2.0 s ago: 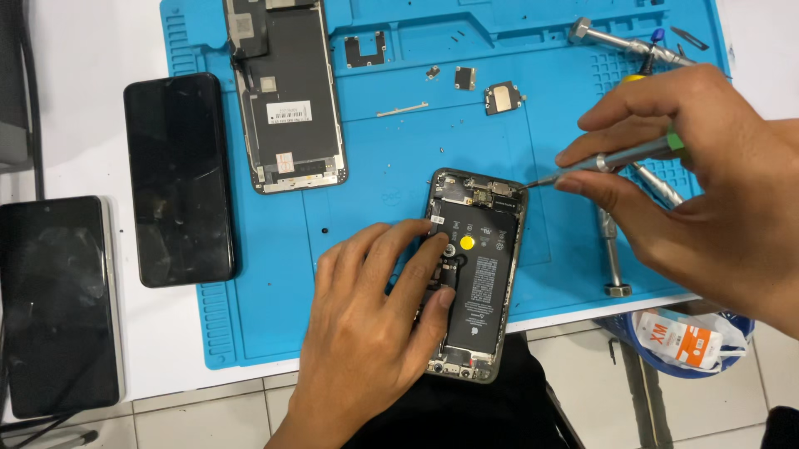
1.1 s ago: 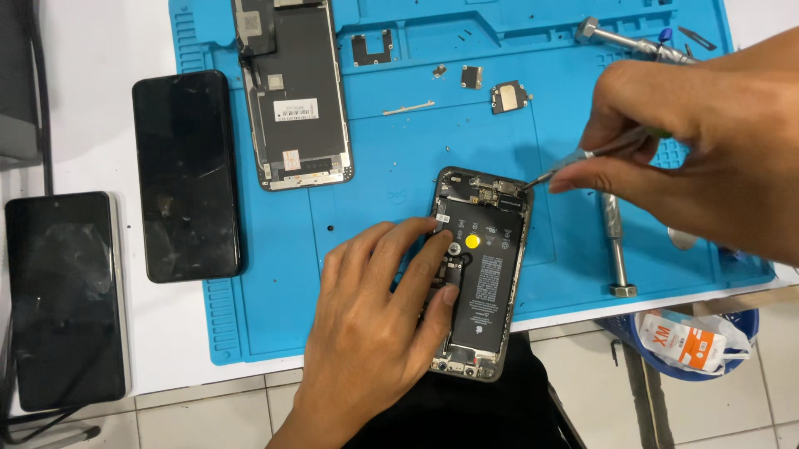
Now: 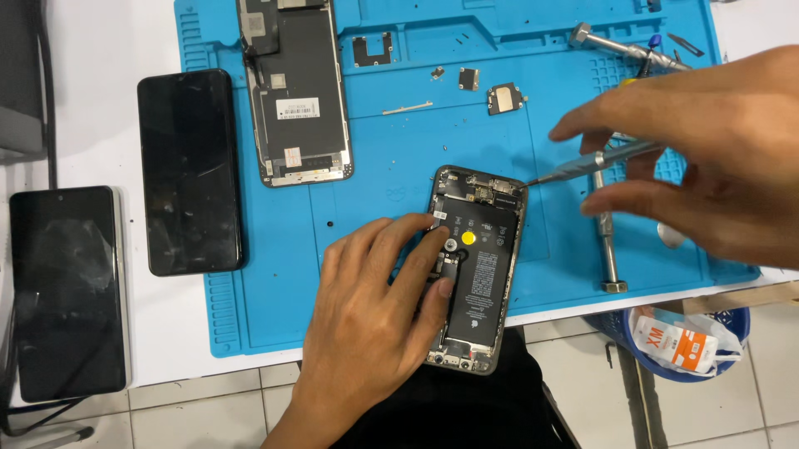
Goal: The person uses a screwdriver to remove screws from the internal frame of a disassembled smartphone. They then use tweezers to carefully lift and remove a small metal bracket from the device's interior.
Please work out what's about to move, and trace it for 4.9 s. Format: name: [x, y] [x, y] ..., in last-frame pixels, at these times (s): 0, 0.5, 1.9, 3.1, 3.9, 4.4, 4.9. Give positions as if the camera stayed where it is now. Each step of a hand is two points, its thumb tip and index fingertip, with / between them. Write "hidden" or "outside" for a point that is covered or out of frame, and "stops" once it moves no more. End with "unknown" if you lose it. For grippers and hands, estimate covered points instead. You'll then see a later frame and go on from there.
silver precision screwdriver with green cap: [599, 160] [620, 144] [631, 177] [598, 173] [595, 165] [601, 168] [592, 167]
right hand: [593, 211]/[559, 137] [627, 151]/[606, 131] [655, 212]/[614, 142] [611, 178]/[601, 182] [571, 222]/[565, 151] [591, 226]/[569, 150] [589, 195]/[555, 149]

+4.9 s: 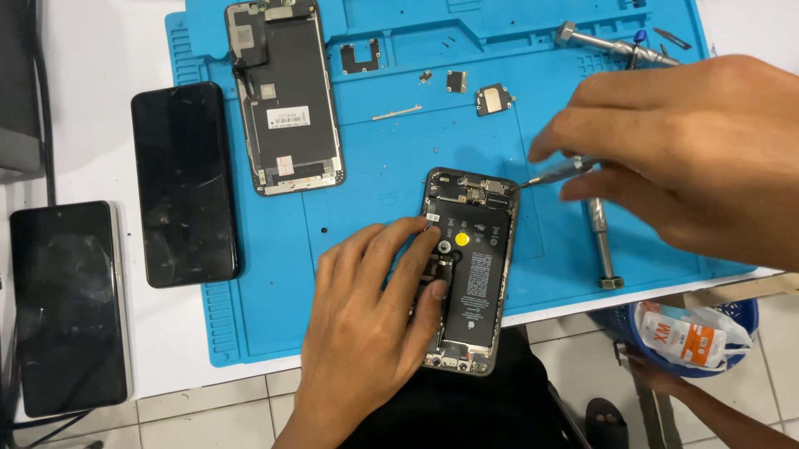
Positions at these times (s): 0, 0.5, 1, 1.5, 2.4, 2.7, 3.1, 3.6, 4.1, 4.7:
silver precision screwdriver with green cap: [577, 166] [545, 181] [572, 179] [546, 190] [555, 187] [555, 188] [557, 188] [577, 175] [529, 171] [619, 180]
right hand: [576, 193]/[540, 149] [586, 179]/[555, 177] [568, 212]/[564, 162] [608, 211]/[567, 181] [595, 211]/[573, 175] [594, 216]/[568, 179] [614, 218]/[575, 187] [620, 193]/[588, 168] [621, 220]/[537, 170] [649, 223]/[583, 151]

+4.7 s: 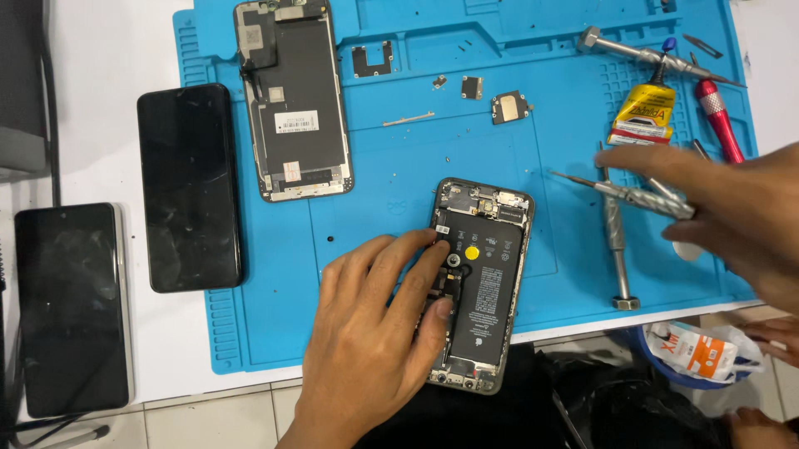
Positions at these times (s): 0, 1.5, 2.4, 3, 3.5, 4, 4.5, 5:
silver precision screwdriver with green cap: [637, 197] [578, 216] [589, 222] [595, 220] [619, 199] [605, 216] [584, 219] [585, 218]
right hand: [666, 243]/[599, 165] [591, 244]/[590, 204] [588, 249]/[579, 216] [616, 252]/[570, 209] [655, 217]/[614, 189] [640, 247]/[600, 210] [632, 242]/[594, 216] [598, 236]/[561, 209]

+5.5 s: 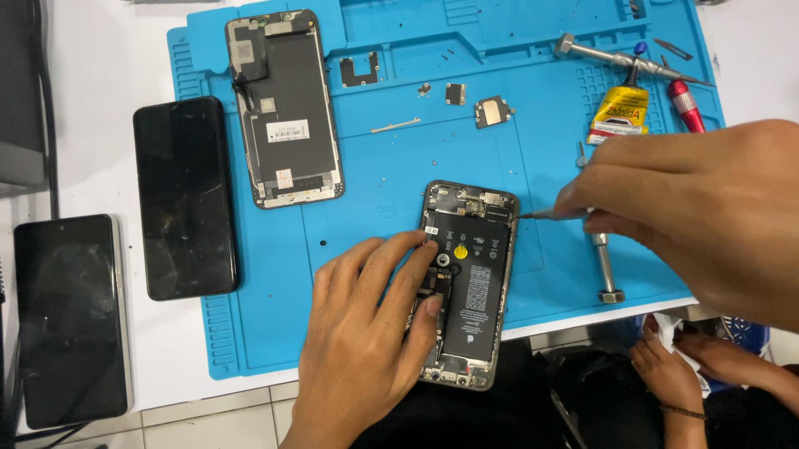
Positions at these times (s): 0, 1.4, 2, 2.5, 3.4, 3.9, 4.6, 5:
silver precision screwdriver with green cap: [564, 213] [613, 236] [521, 202] [495, 194] [498, 199] [492, 191] [509, 187] [530, 223]
right hand: [592, 225]/[566, 202] [635, 261]/[533, 179] [507, 221]/[499, 202] [481, 207]/[493, 208] [484, 208]/[489, 216] [490, 211]/[496, 218] [490, 201]/[528, 224] [518, 241]/[487, 200]

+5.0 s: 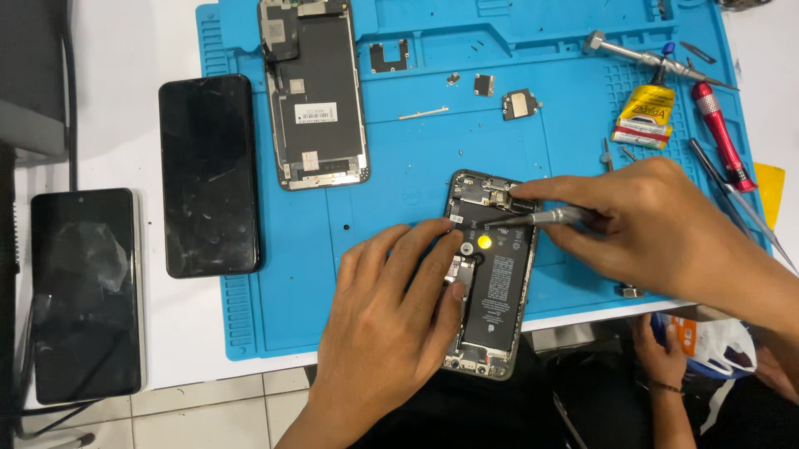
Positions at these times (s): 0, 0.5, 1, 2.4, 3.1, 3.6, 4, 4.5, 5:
silver precision screwdriver with green cap: [559, 216] [552, 224] [653, 125] [526, 242] [532, 230] [544, 203] [550, 191] [604, 100] [649, 167]
small black rectangular phone component: [523, 206] [522, 204] [592, 129] [566, 139] stops
small silver metal bracket: [520, 190] [520, 190] [520, 190] [520, 190] [517, 188] [521, 189] [540, 160] [567, 120] [568, 120]
right hand: [546, 234]/[517, 191] [557, 224]/[538, 196] [611, 143]/[619, 112] [535, 186]/[577, 222] [541, 192]/[553, 199] [546, 192]/[542, 182] [551, 189]/[545, 172] [579, 115]/[626, 136] [606, 159]/[588, 148]

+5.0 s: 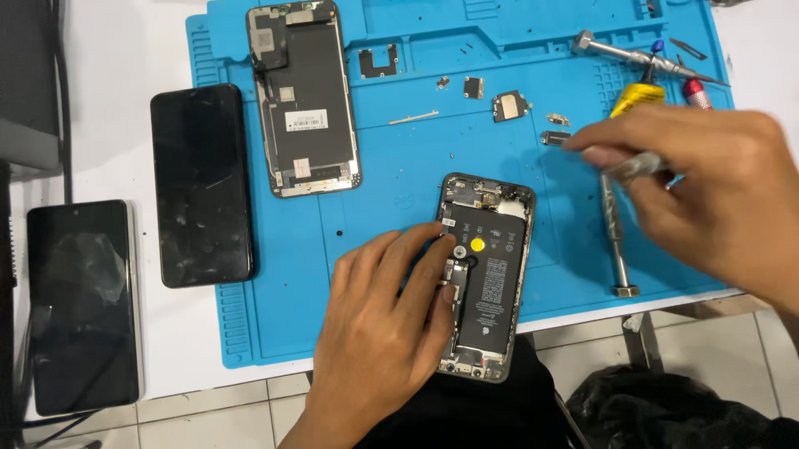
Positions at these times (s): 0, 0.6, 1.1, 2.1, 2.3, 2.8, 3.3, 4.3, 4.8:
silver precision screwdriver with green cap: [637, 166] [558, 211] [629, 160] [528, 210] [513, 226] [502, 223] [498, 221] [615, 97] [617, 140]
right hand: [594, 158]/[576, 148] [553, 220]/[511, 206] [620, 186]/[596, 140] [527, 197]/[521, 189] [537, 194]/[544, 209] [517, 204]/[550, 216] [503, 207]/[548, 211] [626, 97]/[594, 71] [602, 169]/[588, 112]

